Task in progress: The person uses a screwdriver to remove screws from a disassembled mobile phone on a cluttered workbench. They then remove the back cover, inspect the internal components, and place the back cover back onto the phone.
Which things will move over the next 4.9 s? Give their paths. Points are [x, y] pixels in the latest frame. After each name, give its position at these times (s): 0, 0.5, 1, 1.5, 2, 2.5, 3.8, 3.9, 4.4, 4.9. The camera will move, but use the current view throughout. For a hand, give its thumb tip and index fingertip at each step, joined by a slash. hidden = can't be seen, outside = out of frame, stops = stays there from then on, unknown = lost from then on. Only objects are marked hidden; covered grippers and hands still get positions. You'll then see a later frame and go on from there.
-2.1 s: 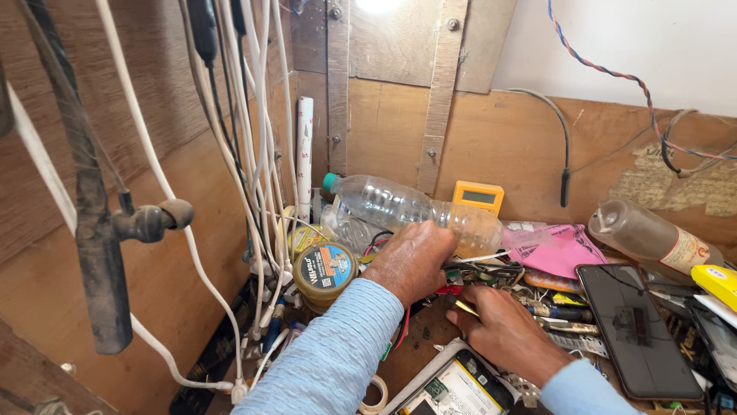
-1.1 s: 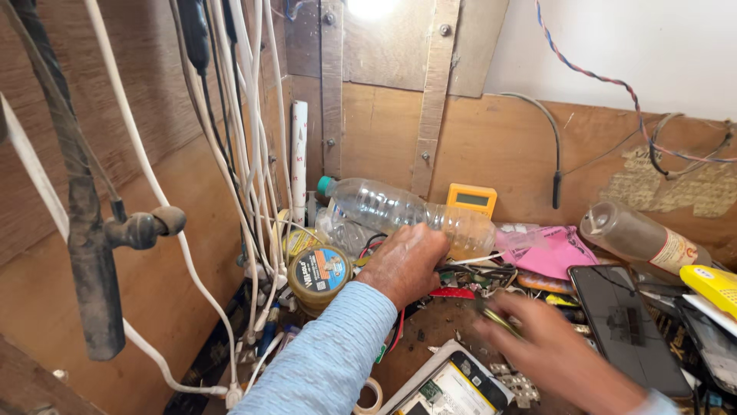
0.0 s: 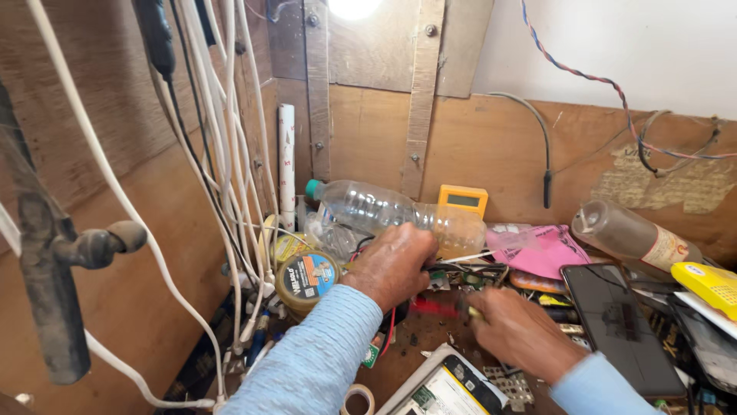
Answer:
small yellow screwdriver with black cap: [473, 311] [505, 308] [444, 299] [489, 300] [494, 292] [514, 310] [513, 305] [531, 297] [527, 328] [526, 322]
small red strip: [435, 307] [432, 333] [432, 333] [432, 333] [458, 298] [443, 314] stops
right hand: [480, 322]/[471, 316] [491, 317]/[474, 310] [431, 317]/[429, 304] [459, 314]/[470, 312] [478, 306]/[486, 306] [493, 325]/[494, 313] [481, 305]/[493, 308] [501, 297]/[503, 298] [501, 341]/[512, 336] [520, 331]/[511, 306]

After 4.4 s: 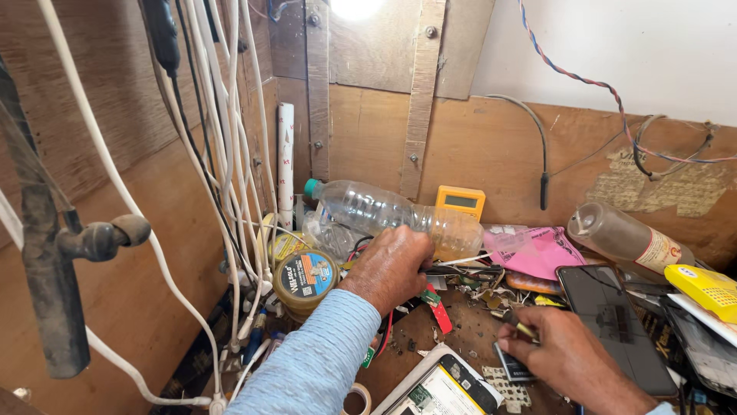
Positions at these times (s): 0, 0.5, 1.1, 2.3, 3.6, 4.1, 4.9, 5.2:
small yellow screwdriver with black cap: [523, 329] [522, 323] [531, 301] [518, 313] [505, 307] [489, 309] [508, 305] [493, 325]
right hand: [496, 342]/[507, 337] [516, 332]/[507, 307] [513, 310]/[496, 305] [488, 319]/[500, 320] [483, 306]/[497, 304] [469, 317]/[478, 315] [482, 312]/[497, 315] [481, 331]/[484, 316]

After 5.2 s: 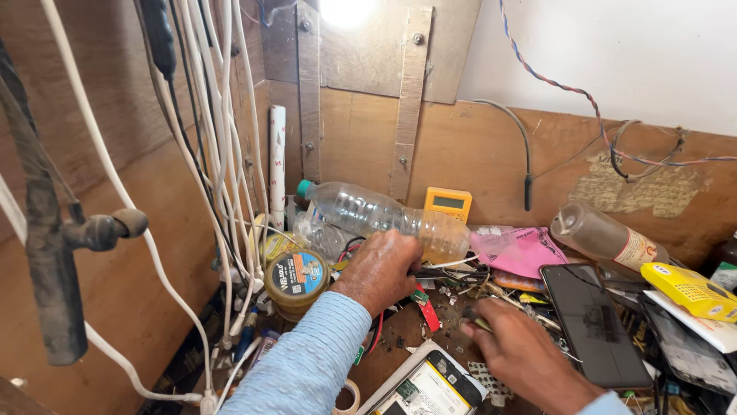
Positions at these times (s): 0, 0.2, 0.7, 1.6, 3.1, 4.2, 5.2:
small yellow screwdriver with black cap: [480, 323] [463, 318] [463, 322] [533, 395] outside [536, 400] [556, 388]
bundle of black and white cables: [439, 271] [440, 270] [440, 270] [441, 275] [454, 285] stops
left hand: [406, 275]/[411, 269] [406, 279]/[412, 271] [408, 278]/[412, 271] [409, 281]/[409, 272] outside/[379, 372] outside/[412, 379] [506, 396]/[497, 386]
right hand: [468, 329]/[472, 314] [454, 327]/[459, 309] [453, 330]/[457, 314] [510, 394]/[515, 363] outside [515, 404]/[523, 375] [528, 401]/[528, 389]

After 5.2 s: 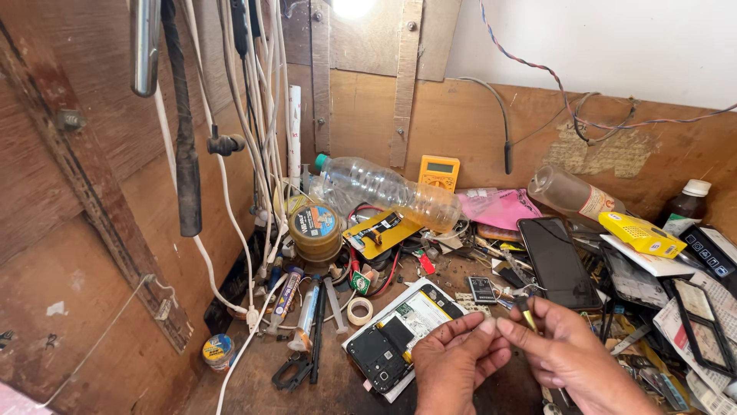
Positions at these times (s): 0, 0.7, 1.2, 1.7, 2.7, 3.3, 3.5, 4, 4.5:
small yellow screwdriver with black cap: [529, 319] [538, 316] [549, 333] [544, 351] [527, 347] [537, 333] [537, 326] [570, 326] [564, 339]
left hand: [487, 324]/[481, 320] [505, 329]/[489, 325] [438, 308]/[487, 310] [423, 299]/[491, 294] [492, 339]/[500, 336] [501, 337]/[487, 326] [500, 334]/[481, 321] [488, 323]/[474, 328] [484, 320]/[474, 326]
right hand: [506, 329]/[507, 322] [529, 323]/[525, 323] [520, 335]/[522, 327] [509, 349]/[519, 331] [510, 348]/[517, 330] [517, 337]/[515, 333] [528, 331]/[517, 330] [562, 326]/[568, 314] [557, 336]/[587, 316]

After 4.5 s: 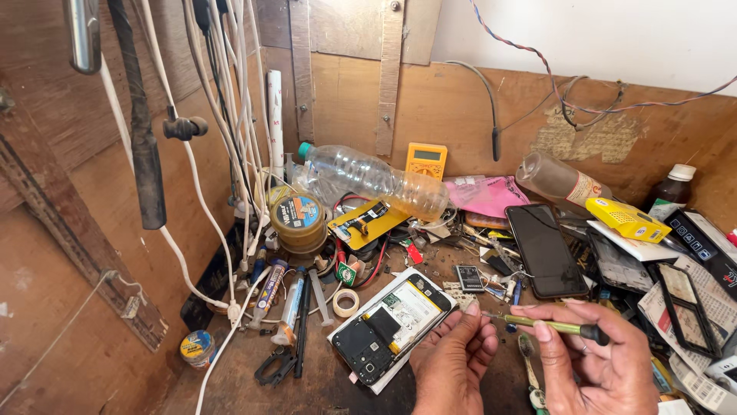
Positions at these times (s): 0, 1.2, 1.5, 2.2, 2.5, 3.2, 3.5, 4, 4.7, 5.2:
small yellow screwdriver with black cap: [550, 325] [547, 327] [545, 327] [547, 311] [551, 312] [549, 373] [536, 376] [529, 341] [464, 305] [487, 309]
left hand: [473, 308]/[463, 315] [471, 310]/[463, 315] [472, 309]/[463, 313] [458, 305]/[464, 311] [451, 305]/[461, 312] [409, 280]/[419, 286] [418, 304]/[399, 274] [432, 340]/[401, 285] [386, 262]/[443, 257] [387, 265]/[454, 255]
right hand: [544, 323]/[574, 302] [537, 324]/[566, 307] [530, 321]/[558, 309] [538, 303]/[560, 289] [545, 303]/[563, 291] [518, 379]/[526, 358] [508, 396]/[528, 388] [500, 347]/[511, 342] [439, 313]/[448, 303] [455, 320]/[464, 312]

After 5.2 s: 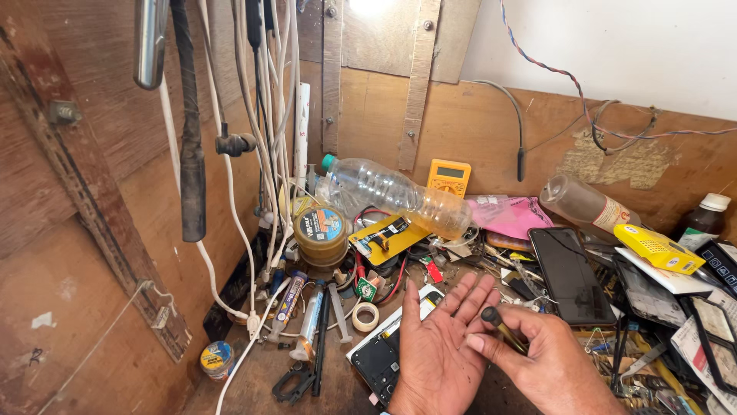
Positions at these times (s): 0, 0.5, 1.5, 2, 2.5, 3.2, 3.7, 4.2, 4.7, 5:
small yellow screwdriver with black cap: [508, 333] [487, 342] [486, 337] [485, 344] [503, 345] [512, 308] [483, 300] stops
left hand: [406, 282]/[474, 275] [411, 286]/[476, 280] [416, 285]/[476, 282] [412, 285]/[473, 277] [411, 281]/[480, 273] [479, 296]/[459, 272] [456, 349]/[417, 287] stops
right hand: [474, 344]/[482, 335] [461, 354]/[475, 334] [457, 350]/[473, 339] [460, 351]/[478, 343] [469, 356]/[493, 349] [489, 311]/[489, 312] [462, 305]/[465, 309] stops

